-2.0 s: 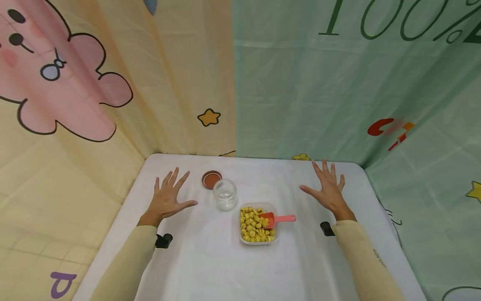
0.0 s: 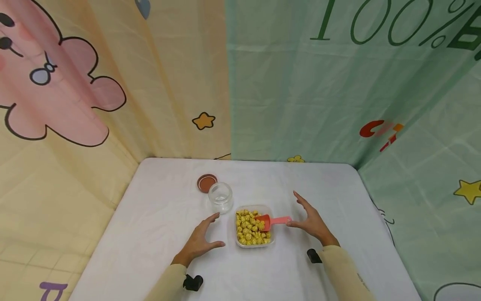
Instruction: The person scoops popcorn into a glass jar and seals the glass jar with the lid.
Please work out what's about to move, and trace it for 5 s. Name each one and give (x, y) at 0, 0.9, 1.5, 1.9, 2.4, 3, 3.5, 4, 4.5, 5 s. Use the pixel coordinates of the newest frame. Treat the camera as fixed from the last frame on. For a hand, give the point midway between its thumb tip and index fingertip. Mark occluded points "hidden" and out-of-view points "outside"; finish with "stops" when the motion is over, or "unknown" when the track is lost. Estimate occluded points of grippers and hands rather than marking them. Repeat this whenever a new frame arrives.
left hand: (220, 230) (234, 234) (238, 232) stops
right hand: (288, 208) (281, 222) (280, 224) (278, 224) (274, 225) (273, 225) (276, 225) (280, 225) (283, 224) (285, 222)

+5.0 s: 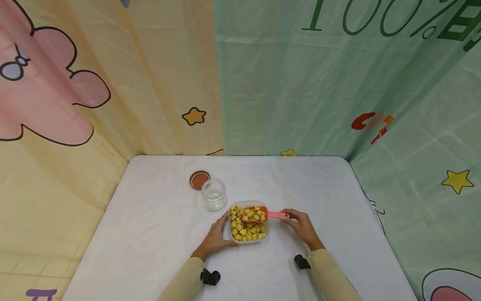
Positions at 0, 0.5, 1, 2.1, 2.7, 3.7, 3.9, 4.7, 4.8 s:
pink plastic scoop: (266, 214) (265, 212) (265, 208) (254, 188) (245, 184) (236, 182) stops
left hand: (233, 229) (229, 229) (209, 224) (205, 197) (208, 193) stops
right hand: (279, 217) (278, 214) (277, 210) (266, 188) (257, 186) (248, 182) (246, 181) stops

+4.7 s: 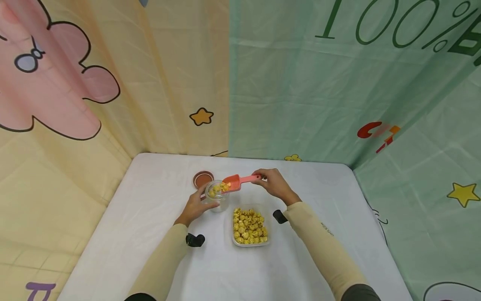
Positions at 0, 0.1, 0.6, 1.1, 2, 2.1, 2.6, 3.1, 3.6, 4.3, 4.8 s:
pink plastic scoop: (240, 181) (240, 181) (241, 183) (246, 185) (267, 197) (269, 199) (274, 211) (275, 213) (273, 214) (268, 216) (268, 218)
left hand: (212, 194) (213, 194) (212, 194) (209, 196) (208, 220) (211, 223) (222, 229) (231, 230) (234, 231) stops
right hand: (249, 181) (249, 181) (251, 184) (258, 186) (280, 200) (281, 203) (287, 213) (287, 215) (282, 216) (277, 217) (276, 219)

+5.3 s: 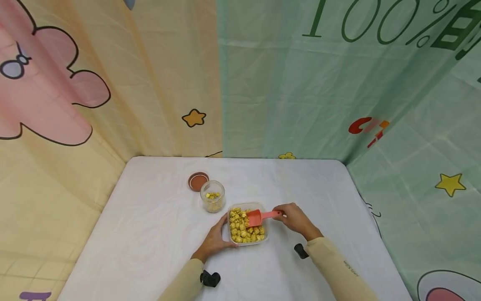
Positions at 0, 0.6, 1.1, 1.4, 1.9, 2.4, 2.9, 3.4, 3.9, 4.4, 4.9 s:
pink plastic scoop: (262, 217) (257, 219) (253, 220) (252, 220) (255, 220) (259, 220) (261, 219) (262, 215) (262, 204) (259, 192) (252, 185)
right hand: (272, 219) (266, 220) (262, 222) (262, 222) (265, 221) (269, 222) (272, 221) (274, 217) (273, 207) (270, 194) (263, 187)

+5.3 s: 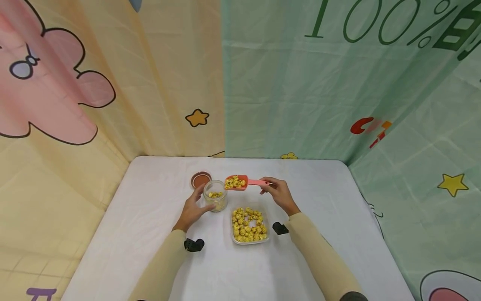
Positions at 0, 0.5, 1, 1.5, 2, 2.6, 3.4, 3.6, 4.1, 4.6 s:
pink plastic scoop: (247, 182) (240, 184) (239, 183) (237, 182) (237, 182) (239, 185) (259, 195) (263, 198) (276, 211) (276, 219)
right hand: (259, 184) (252, 184) (249, 183) (246, 181) (246, 181) (249, 185) (271, 195) (275, 199) (287, 211) (287, 218)

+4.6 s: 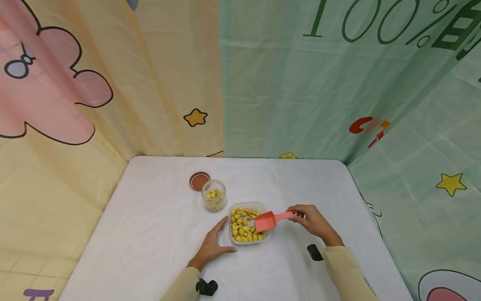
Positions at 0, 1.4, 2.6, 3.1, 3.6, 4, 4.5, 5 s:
pink plastic scoop: (274, 219) (265, 223) (262, 225) (258, 225) (255, 225) (255, 225) (261, 224) (262, 222)
right hand: (286, 218) (273, 224) (272, 227) (268, 227) (264, 228) (265, 227) (273, 226) (273, 225)

